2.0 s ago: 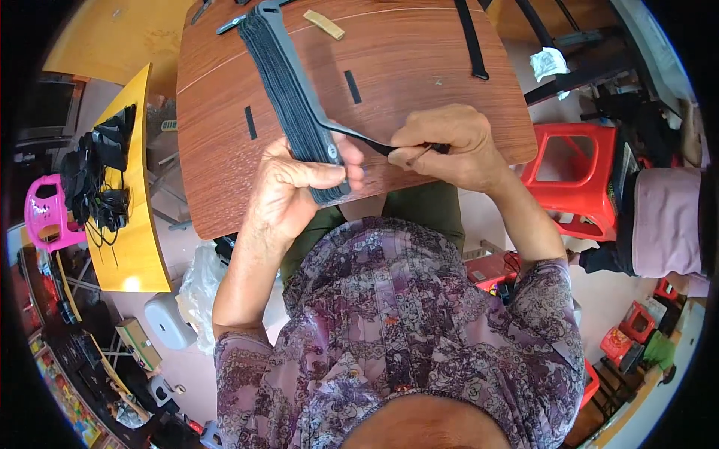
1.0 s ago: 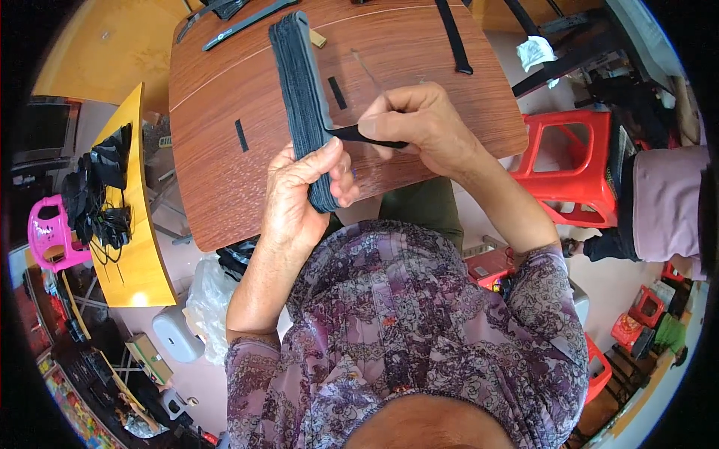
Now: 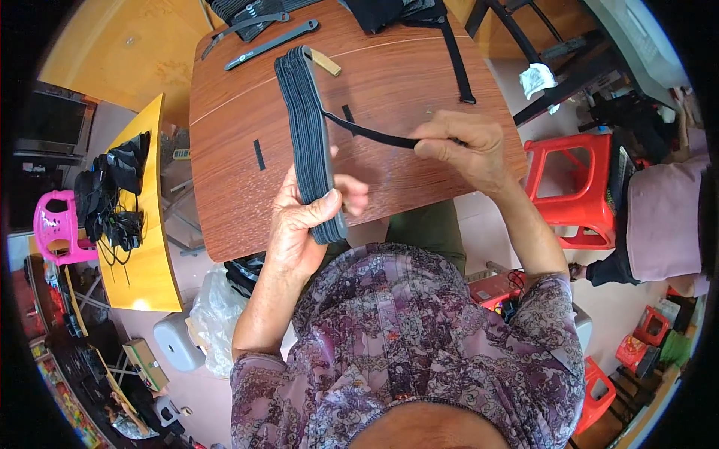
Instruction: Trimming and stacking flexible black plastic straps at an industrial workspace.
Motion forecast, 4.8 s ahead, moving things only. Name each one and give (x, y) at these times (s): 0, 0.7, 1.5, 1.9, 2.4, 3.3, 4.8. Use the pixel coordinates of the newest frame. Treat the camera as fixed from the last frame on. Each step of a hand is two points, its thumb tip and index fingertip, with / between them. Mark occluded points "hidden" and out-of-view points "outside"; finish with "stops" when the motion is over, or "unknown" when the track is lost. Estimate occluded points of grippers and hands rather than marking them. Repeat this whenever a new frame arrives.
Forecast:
stack of black and grey straps: (309, 144) (300, 180) (299, 183) (307, 177) (301, 179) (289, 164) (271, 158)
thin metal trimming tool with dark handle: (455, 140) (444, 156) (428, 179) (429, 181) (424, 192) (391, 168) (367, 171)
left hand: (340, 188)/(337, 161) (318, 163)/(319, 149) (295, 146)/(309, 137) (325, 158)/(324, 145) (321, 162)/(317, 148) (318, 164)/(305, 147) (326, 171)/(301, 146)
right hand: (423, 145)/(418, 138) (540, 205)/(557, 210) (405, 170)/(401, 157) (384, 175)/(388, 163) (380, 193)/(382, 176) (400, 174)/(387, 156) (398, 190)/(363, 165)

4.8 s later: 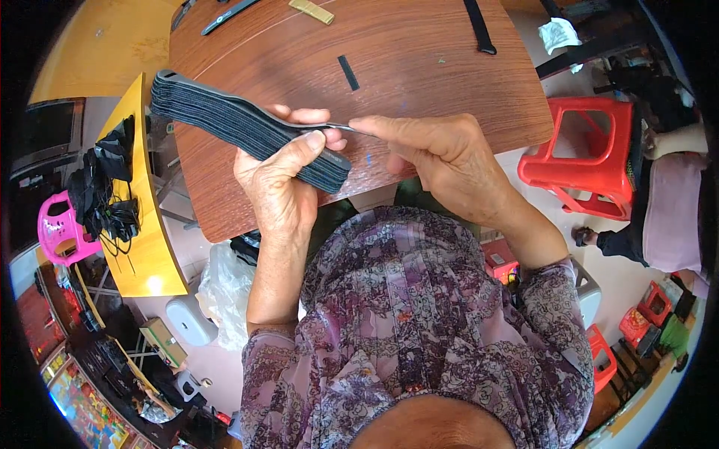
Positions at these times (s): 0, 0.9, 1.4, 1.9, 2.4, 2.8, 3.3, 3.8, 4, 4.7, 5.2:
stack of black and grey straps: (249, 128) (248, 123) (252, 119) (253, 120) (262, 114) (282, 111) (293, 114) (300, 114) (296, 109) (321, 123) (339, 134)
thin metal trimming tool with dark handle: (368, 134) (364, 132) (367, 131) (368, 134) (386, 115) (398, 114) (415, 97) (450, 55) (448, 61) (421, 86) (390, 86)
left hand: (317, 136)/(285, 108) (318, 131)/(287, 107) (321, 130)/(291, 105) (325, 131)/(294, 107) (333, 128)/(300, 105) (347, 133)/(328, 108) (331, 111)/(320, 91) (341, 129)/(328, 98) (335, 132)/(322, 100) (306, 104)/(340, 109) (320, 105)/(358, 119)
right hand: (407, 155)/(363, 126) (386, 138)/(355, 122) (386, 140)/(357, 121) (386, 142)/(358, 121) (386, 132)/(369, 101) (389, 127)/(389, 117) (409, 114)/(411, 108) (439, 72)/(444, 67) (436, 79)/(440, 71) (410, 103)/(417, 75) (379, 111)/(382, 127)

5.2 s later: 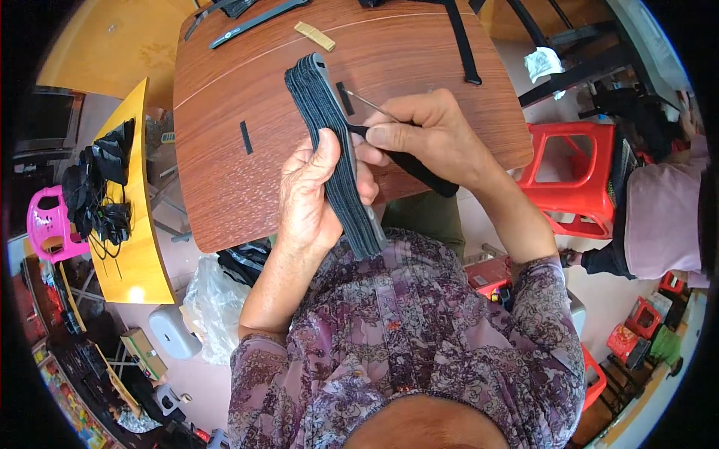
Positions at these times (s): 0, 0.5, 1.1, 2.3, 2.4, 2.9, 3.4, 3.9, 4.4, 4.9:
stack of black and grey straps: (336, 155) (337, 159) (319, 140) (329, 169) (326, 169) (325, 160) (326, 159) (326, 154) stops
thin metal trimming tool with dark handle: (384, 113) (386, 110) (403, 116) (415, 61) (409, 65) (406, 94) (397, 116) (376, 116) (373, 120) (369, 120)
left hand: (321, 126)/(354, 142) (310, 133)/(358, 137) (350, 167)/(356, 135) (312, 155)/(358, 130) (305, 152)/(353, 122) (311, 145)/(345, 121) (328, 142)/(341, 111) (342, 135)/(337, 112) (343, 129)/(337, 111) (344, 130)/(331, 112)
right hand: (373, 135)/(375, 150) (375, 131)/(370, 138) (385, 156)/(369, 130) (420, 68)/(418, 56) (414, 72)/(411, 60) (411, 97)/(404, 83) (402, 117)/(394, 101) (391, 120)/(381, 109) (403, 117)/(386, 112) (396, 118)/(381, 113)

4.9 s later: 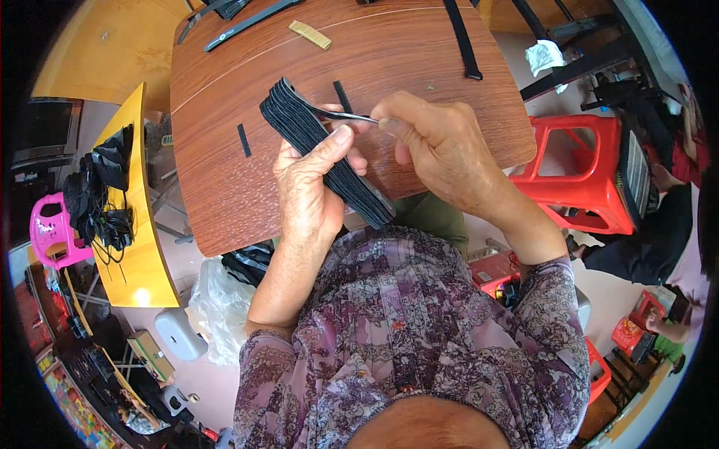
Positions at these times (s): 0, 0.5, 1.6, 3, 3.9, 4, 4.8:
stack of black and grey straps: (326, 154) (326, 153) (326, 153) (324, 164) (327, 166) stops
thin metal trimming tool with dark handle: (371, 120) (370, 123) (369, 124) (353, 141) stops
left hand: (346, 131)/(332, 113) (346, 130)/(329, 102) (348, 131)/(331, 107) (340, 144)/(325, 114) (345, 143)/(329, 119) (344, 143)/(329, 118) (351, 145)/(328, 122)
right hand: (398, 117)/(382, 113) (391, 121)/(382, 118) (383, 122)/(377, 126) (380, 159)/(356, 127) (376, 155)/(359, 135) (377, 156)/(358, 132) (378, 152)/(372, 145)

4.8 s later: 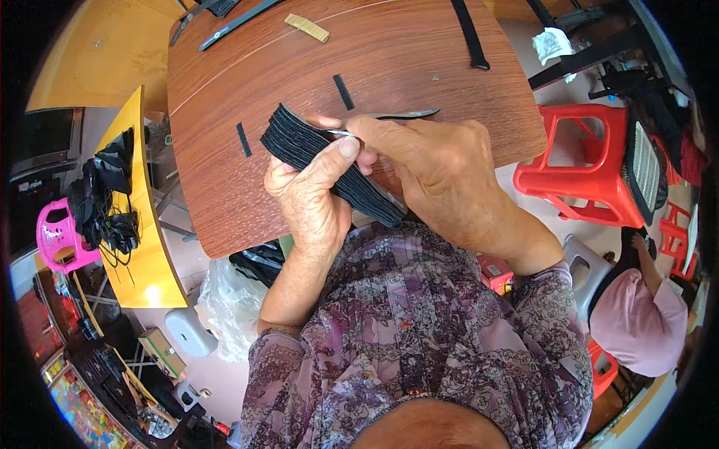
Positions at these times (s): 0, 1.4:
right hand: (380, 149)/(373, 143) (378, 147)/(383, 130)

